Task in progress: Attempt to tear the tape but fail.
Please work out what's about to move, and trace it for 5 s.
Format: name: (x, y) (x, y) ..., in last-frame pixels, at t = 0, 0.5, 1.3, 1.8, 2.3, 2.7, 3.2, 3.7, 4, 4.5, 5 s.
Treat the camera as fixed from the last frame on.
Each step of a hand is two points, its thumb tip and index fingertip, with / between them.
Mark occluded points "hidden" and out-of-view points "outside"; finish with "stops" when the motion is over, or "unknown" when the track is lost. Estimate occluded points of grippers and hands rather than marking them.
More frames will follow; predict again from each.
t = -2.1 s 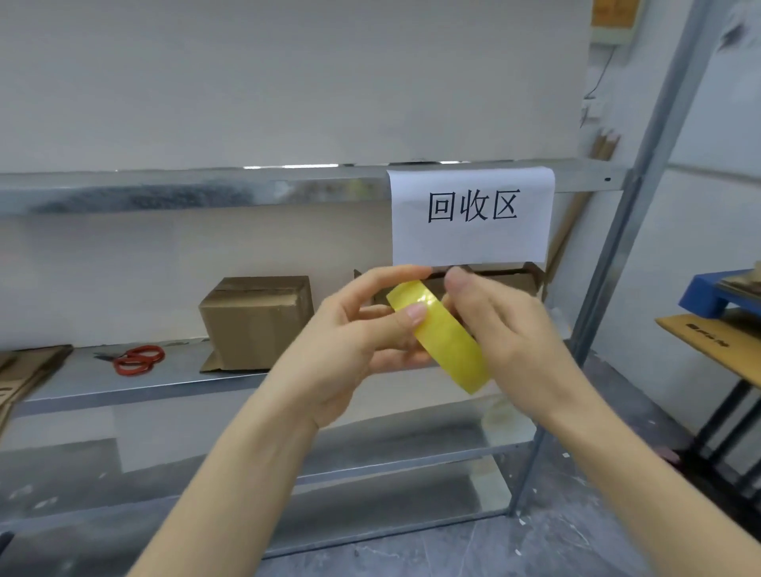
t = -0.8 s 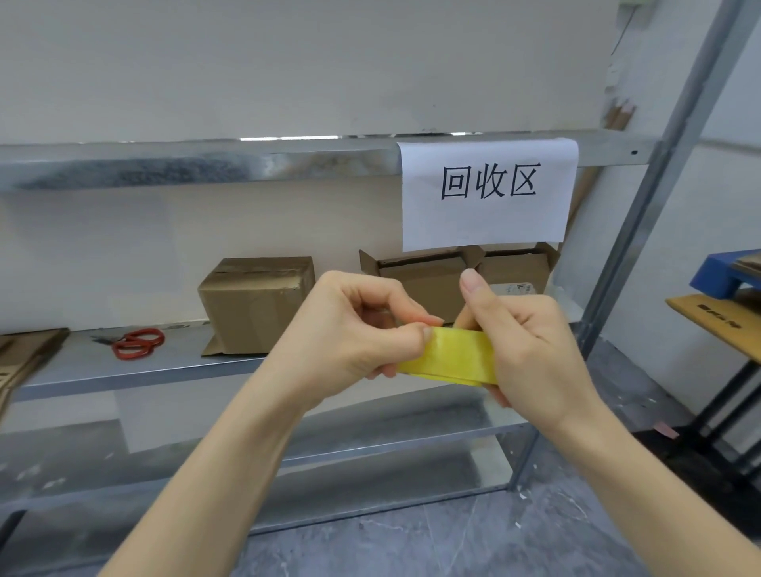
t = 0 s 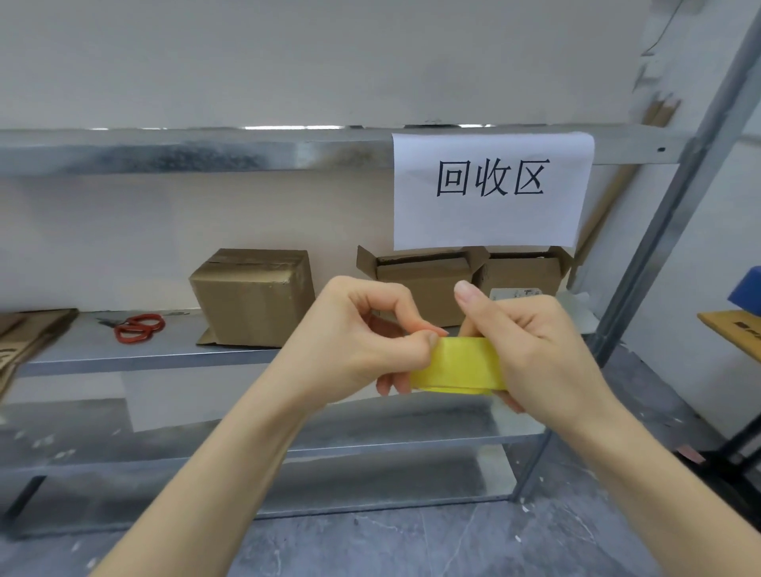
yellow tape roll: (459, 364) (388, 315) (280, 241) (308, 226) (336, 214) (350, 212) (362, 213) (366, 227) (367, 237) (369, 244) (379, 235)
left hand: (433, 339)/(420, 358) (369, 297)/(353, 306) (275, 234)/(274, 228) (301, 212)/(303, 210) (332, 206)/(327, 210) (333, 196)/(334, 198) (355, 201)/(358, 200) (358, 216)/(356, 219) (355, 228)/(342, 222) (354, 233)/(344, 226) (376, 225)/(380, 224)
right hand: (458, 286)/(477, 360) (385, 250)/(411, 317) (274, 190)/(311, 252) (311, 184)/(327, 234) (337, 180)/(350, 220) (357, 177)/(369, 222) (369, 178)/(380, 221) (368, 188)/(391, 235) (372, 196)/(390, 247) (372, 203)/(387, 256) (383, 193)/(399, 239)

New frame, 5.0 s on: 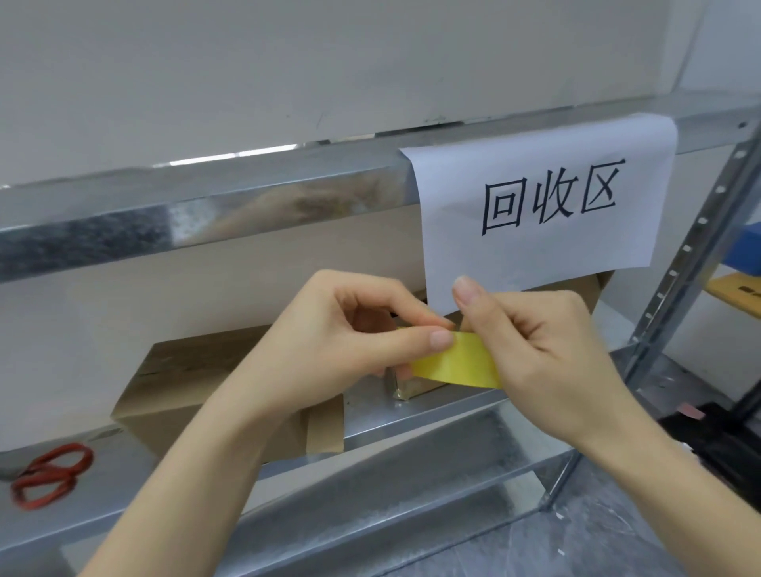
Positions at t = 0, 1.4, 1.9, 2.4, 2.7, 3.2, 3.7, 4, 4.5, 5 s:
yellow tape roll: (461, 359) (479, 405) (484, 416) (474, 418) (449, 429) (333, 468) (327, 438) (357, 442) (420, 413) (405, 407)
left hand: (459, 347)/(454, 334) (419, 357)/(428, 362) (452, 377)/(443, 386) (400, 382)/(418, 379) (353, 417)/(378, 388) (296, 395)/(299, 400) (303, 456)/(308, 474) (374, 447)/(350, 471) (464, 482)/(422, 438) (463, 488)/(391, 433)
right hand: (460, 284)/(487, 349) (462, 278)/(507, 371) (474, 273)/(500, 393) (463, 283)/(485, 392) (437, 282)/(457, 403) (327, 326)/(388, 438) (317, 350)/(372, 406) (387, 411)/(376, 403) (480, 363)/(467, 369) (478, 343)/(471, 352)

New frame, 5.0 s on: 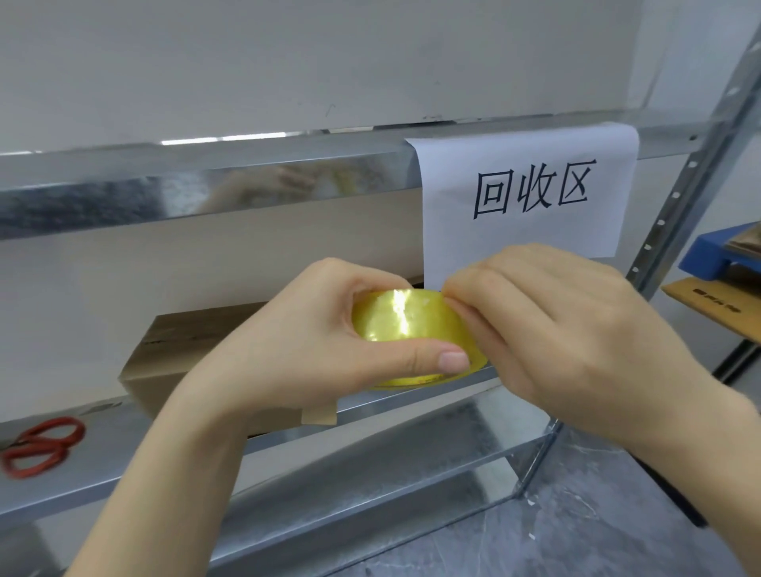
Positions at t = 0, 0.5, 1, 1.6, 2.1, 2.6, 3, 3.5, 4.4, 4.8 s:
yellow tape roll: (419, 335) (383, 331) (354, 333) (352, 338) (354, 331) (373, 273) (420, 228) (417, 249) (483, 330) (481, 325)
left hand: (471, 370)/(406, 356) (425, 363)/(374, 347) (393, 381)/(353, 359) (375, 411)/(358, 365) (376, 395)/(353, 356) (403, 283)/(384, 278) (420, 225)/(432, 267) (388, 198)/(401, 181) (389, 280)/(388, 292) (436, 265)/(438, 256)
right hand: (476, 289)/(470, 297) (440, 270)/(436, 284) (388, 288)/(389, 296) (378, 310)/(387, 314) (380, 289)/(391, 303) (418, 234)/(428, 188) (423, 216)/(388, 229) (452, 173)/(382, 249) (466, 231)/(472, 349) (452, 268)/(494, 353)

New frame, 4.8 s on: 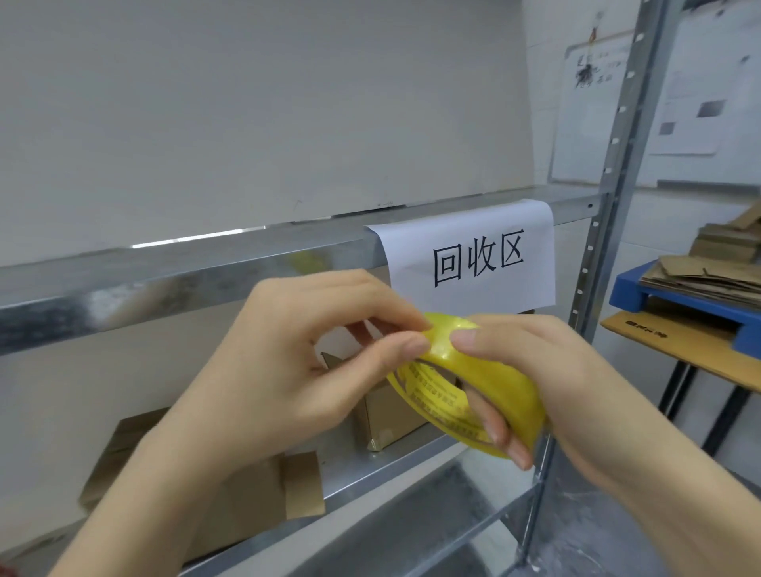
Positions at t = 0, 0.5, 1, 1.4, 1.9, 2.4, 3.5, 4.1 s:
yellow tape roll: (467, 385) (436, 403) (437, 422) (445, 417) (462, 404) (519, 424) (748, 503) (734, 528)
left hand: (423, 340)/(422, 331) (431, 395)/(451, 324) (435, 406)/(456, 347) (436, 410)/(454, 346) (456, 403)/(464, 344) (511, 433)/(525, 362) (723, 522)/(705, 432) (729, 504)/(681, 471)
right hand: (437, 342)/(482, 408) (462, 412)/(428, 428) (439, 402)/(452, 448) (465, 409)/(454, 435) (465, 389)/(477, 430) (536, 415)/(541, 464) outside outside/(692, 543)

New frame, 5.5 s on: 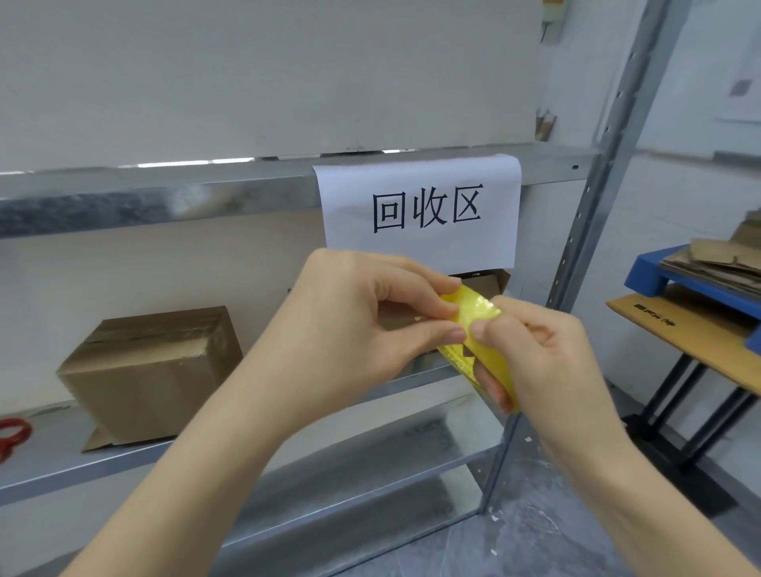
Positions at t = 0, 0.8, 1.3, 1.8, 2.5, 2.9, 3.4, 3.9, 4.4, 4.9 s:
yellow tape roll: (476, 340) (379, 313) (329, 310) (329, 314) (353, 330) (357, 341) (366, 271) (381, 273) (386, 285) (375, 263)
left hand: (462, 339)/(456, 319) (364, 299)/(367, 288) (303, 285)/(314, 278) (309, 278)/(318, 272) (356, 293)/(383, 262) (349, 309)/(363, 303) (368, 257)/(379, 230) (352, 261)/(355, 256) (354, 261)/(358, 262) (366, 276)/(363, 263)
right hand: (470, 327)/(483, 364) (373, 292)/(385, 332) (327, 296)/(348, 325) (330, 311)/(326, 329) (348, 287)/(358, 337) (386, 240)/(392, 305) (341, 258)/(356, 257) (339, 285)/(353, 280) (344, 293)/(362, 295) (349, 255)/(366, 271)

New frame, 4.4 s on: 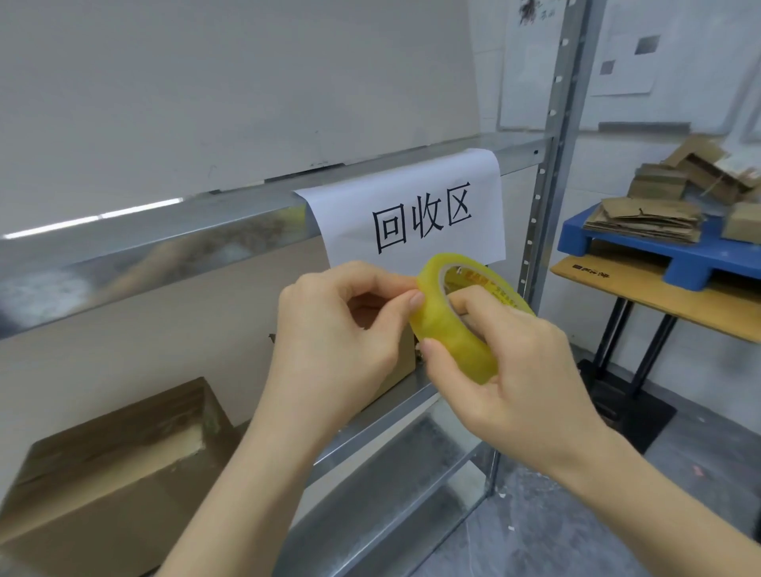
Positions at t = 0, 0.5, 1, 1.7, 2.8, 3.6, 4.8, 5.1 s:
yellow tape roll: (468, 316) (466, 296) (483, 317) (538, 335) (599, 350) (637, 367) (621, 364) (608, 355)
left hand: (414, 296)/(424, 297) (461, 314)/(448, 299) (406, 268)/(359, 313) (544, 278)/(528, 295) (612, 285)/(573, 308) (636, 293)/(606, 318) (637, 298)/(610, 318) (614, 324)/(612, 321)
right hand: (426, 339)/(436, 334) (441, 294)/(441, 306) (500, 289)/(486, 328) (541, 307)/(531, 356) (595, 319)/(593, 376) (653, 351)/(584, 382) (608, 297)/(649, 392) (628, 265)/(601, 378)

